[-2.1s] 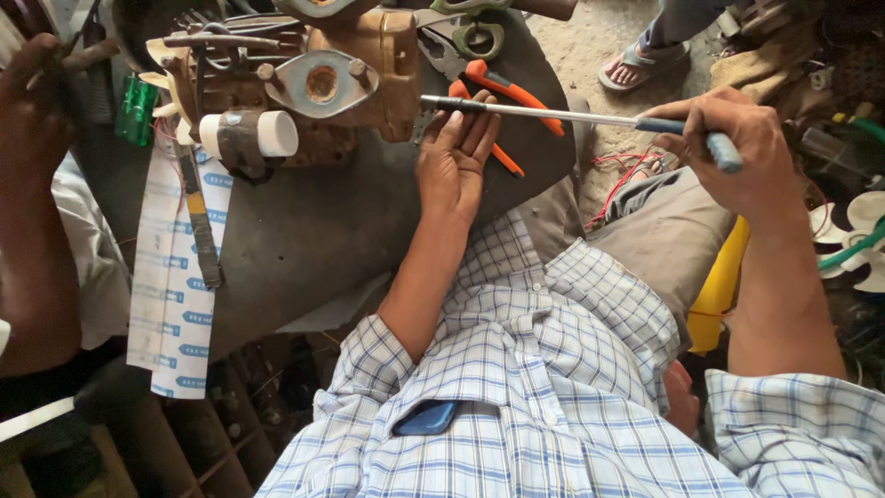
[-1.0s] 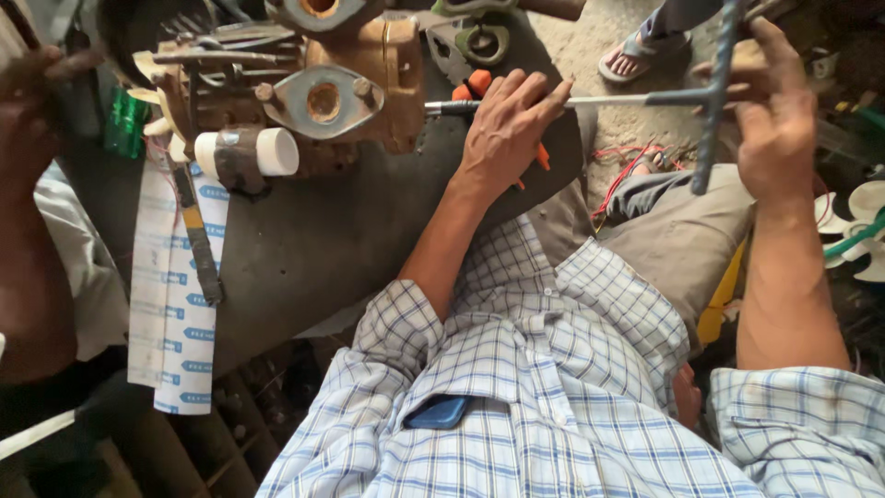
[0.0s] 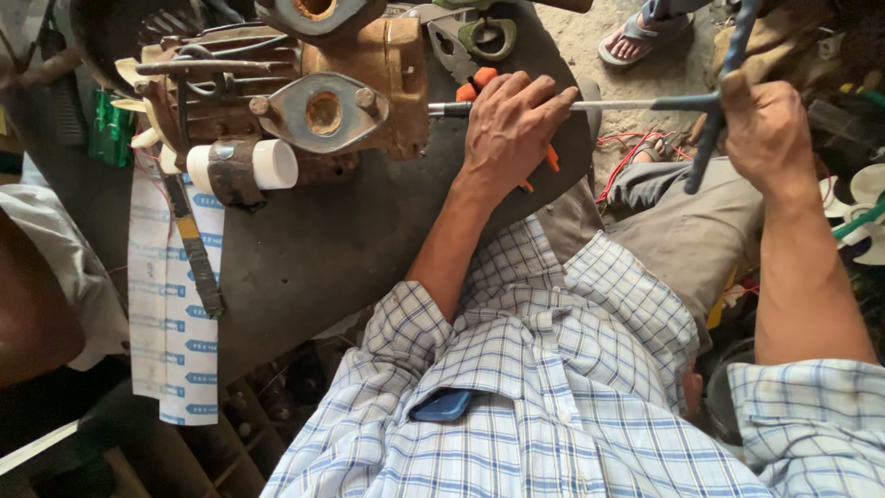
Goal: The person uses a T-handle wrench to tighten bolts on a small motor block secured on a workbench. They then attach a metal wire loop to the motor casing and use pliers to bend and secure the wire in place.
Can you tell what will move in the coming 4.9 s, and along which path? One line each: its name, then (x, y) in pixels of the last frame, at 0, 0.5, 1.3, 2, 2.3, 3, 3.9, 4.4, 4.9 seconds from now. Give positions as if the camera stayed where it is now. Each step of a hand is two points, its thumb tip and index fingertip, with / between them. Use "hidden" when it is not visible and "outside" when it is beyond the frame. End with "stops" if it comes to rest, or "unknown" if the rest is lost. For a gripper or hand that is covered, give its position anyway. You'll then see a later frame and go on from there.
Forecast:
right hand: (730, 79)/(706, 137) (714, 88)/(710, 114) (721, 126)/(749, 78) (726, 91)/(700, 141) (728, 113)/(731, 94) (746, 77)/(712, 143) (711, 120)/(715, 137) (708, 138)/(730, 109) (714, 133)/(729, 112)

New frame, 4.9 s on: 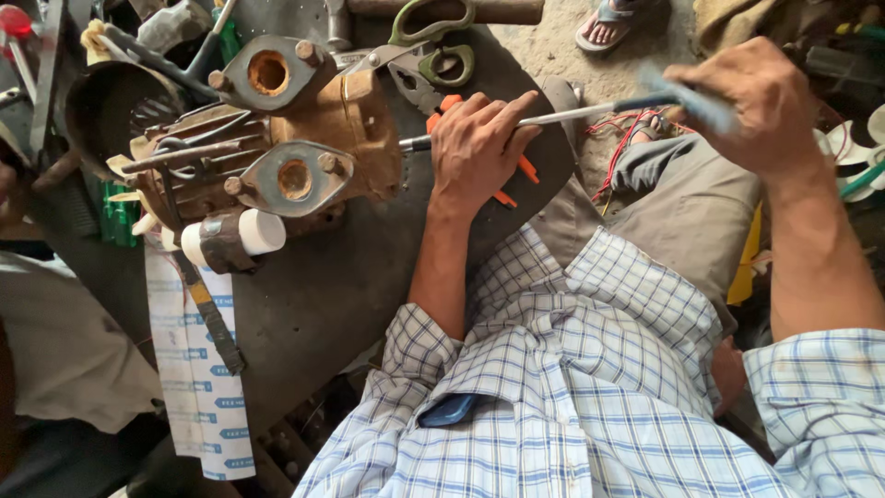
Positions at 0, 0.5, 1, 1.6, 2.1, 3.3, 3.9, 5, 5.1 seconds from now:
T-handle socket wrench with blue-grey grip: (579, 112) (575, 106) (576, 111) (576, 107) (577, 107) (576, 105) (548, 122) (556, 148) (557, 148)
left hand: (539, 127)/(531, 90) (533, 124)/(531, 88) (538, 125)/(531, 90) (535, 126)/(532, 87) (535, 126)/(532, 88) (534, 124)/(531, 87) (408, 203)/(322, 188) (333, 158)/(240, 147) (329, 160)/(234, 148)
right hand: (682, 109)/(697, 82) (675, 114)/(706, 102) (671, 116)/(704, 97) (670, 116)/(692, 97) (669, 114)/(695, 49) (654, 98)/(667, 28) (624, 90)/(633, 90) (634, 144)/(631, 121) (634, 149)/(631, 129)

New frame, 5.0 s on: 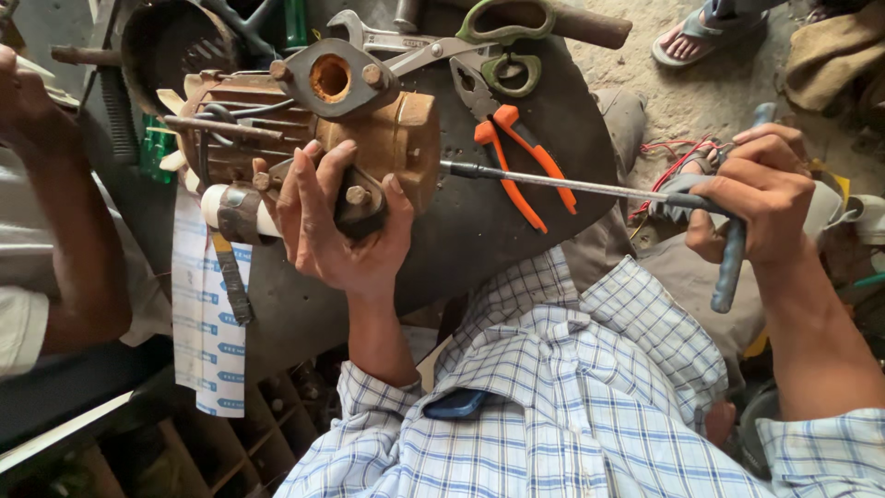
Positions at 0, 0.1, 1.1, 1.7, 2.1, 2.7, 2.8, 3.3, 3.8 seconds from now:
T-handle socket wrench with blue-grey grip: (608, 191) (610, 192) (610, 206) (618, 188) (639, 208) (614, 215) (616, 215) (612, 204) (625, 211)
left hand: (383, 171)/(294, 154) (378, 173)/(287, 154) (397, 174)/(323, 145) (455, 269)/(441, 251) (502, 216)/(496, 163) (473, 177)/(479, 129) (475, 177)/(481, 129) (469, 183)/(473, 127) (471, 177)/(485, 151)
right hand: (692, 209)/(697, 184) (692, 215)/(694, 193) (695, 231)/(681, 209) (681, 192)/(680, 175) (712, 237)/(734, 219) (692, 242)/(706, 226) (692, 238)/(706, 224) (707, 231)/(723, 207) (770, 288)/(831, 239)

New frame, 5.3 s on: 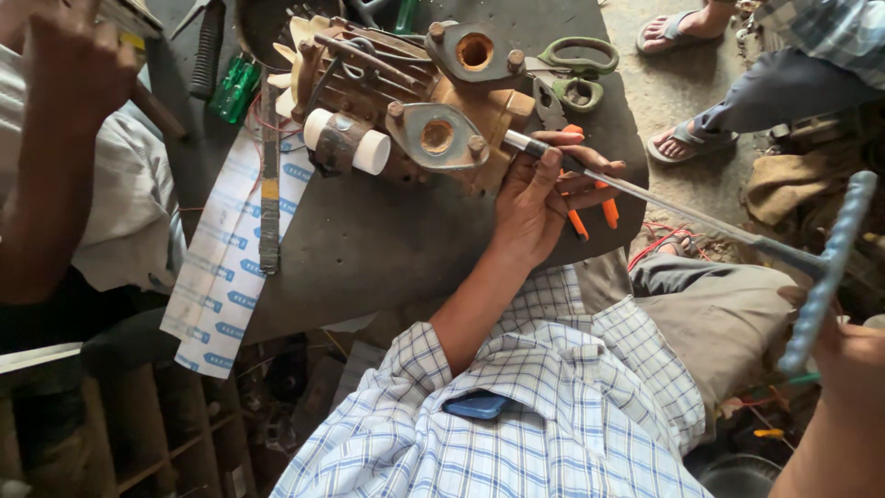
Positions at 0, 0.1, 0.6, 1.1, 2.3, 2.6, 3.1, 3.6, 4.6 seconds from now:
T-handle socket wrench with blue-grey grip: (684, 212) (683, 217) (670, 218) (667, 214) (651, 219) (663, 223) (662, 230) (666, 229) (659, 221)
right hand: (779, 290)/(799, 279) (789, 290)/(800, 286) (768, 301)/(851, 263) (786, 278)/(814, 271) (764, 281)/(771, 255) (826, 279)/(762, 304) (798, 284)/(761, 290) (773, 292)/(783, 286) (824, 256)/(755, 295)

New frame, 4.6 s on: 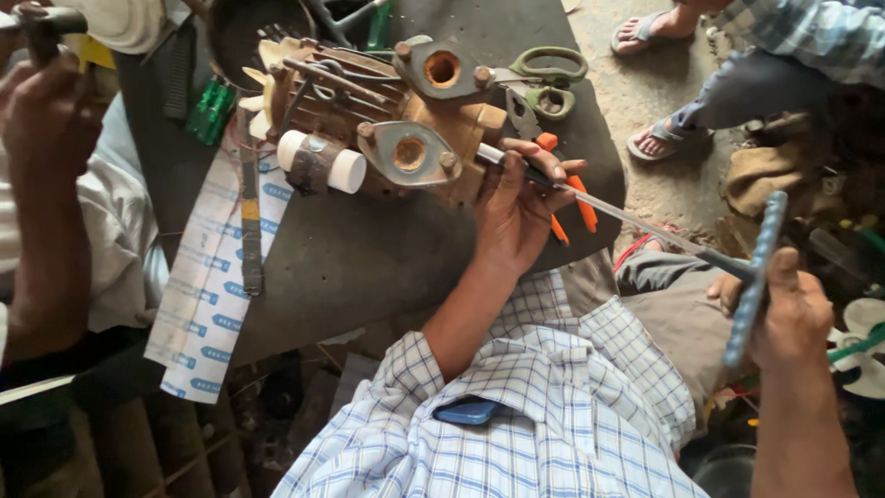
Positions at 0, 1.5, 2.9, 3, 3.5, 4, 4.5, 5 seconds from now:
T-handle socket wrench with blue-grey grip: (636, 221) (644, 223) (645, 223) (649, 222) (655, 206) (654, 213) stops
left hand: (509, 157)/(537, 147) (513, 157)/(534, 151) (515, 162)/(540, 154) (516, 162)/(540, 156) (520, 157)/(537, 151) (525, 163)/(541, 146) (530, 171)/(546, 154) (528, 168)/(547, 163)

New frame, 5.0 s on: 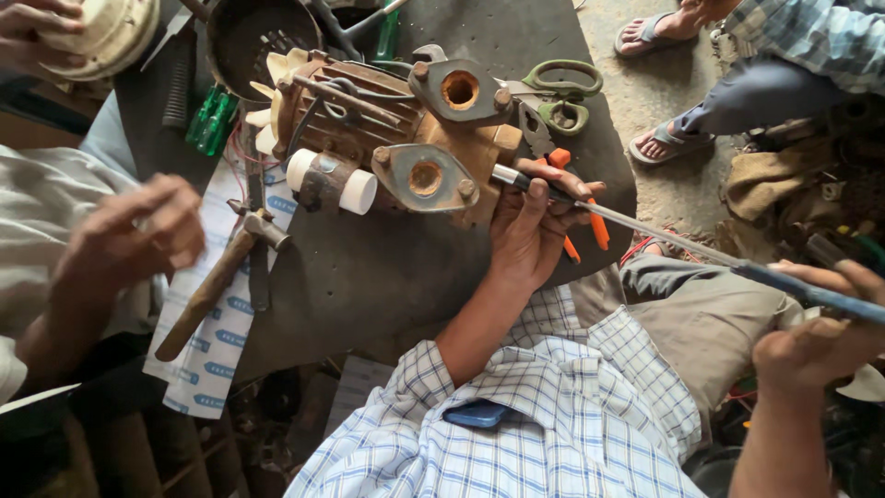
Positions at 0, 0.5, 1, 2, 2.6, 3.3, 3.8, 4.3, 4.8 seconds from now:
T-handle socket wrench with blue-grey grip: (664, 235) (668, 232) (666, 231) (653, 247) (629, 242) (608, 289) (602, 278) (606, 283) (613, 276)
left hand: (534, 185)/(552, 180) (530, 186)/(553, 171) (533, 185)/(554, 175) (538, 194)/(549, 176) (554, 203)/(567, 183) (522, 245)/(518, 204) (518, 243)/(511, 197) (510, 239)/(511, 201) (507, 235)/(513, 200)
right hand: (815, 295)/(830, 263) (824, 262)/(812, 256) (747, 261)/(752, 234) (763, 287)/(750, 251) (731, 282)/(736, 268) (676, 330)/(682, 307) (672, 318)/(678, 297) (722, 300)/(683, 294) (685, 332)/(733, 287)

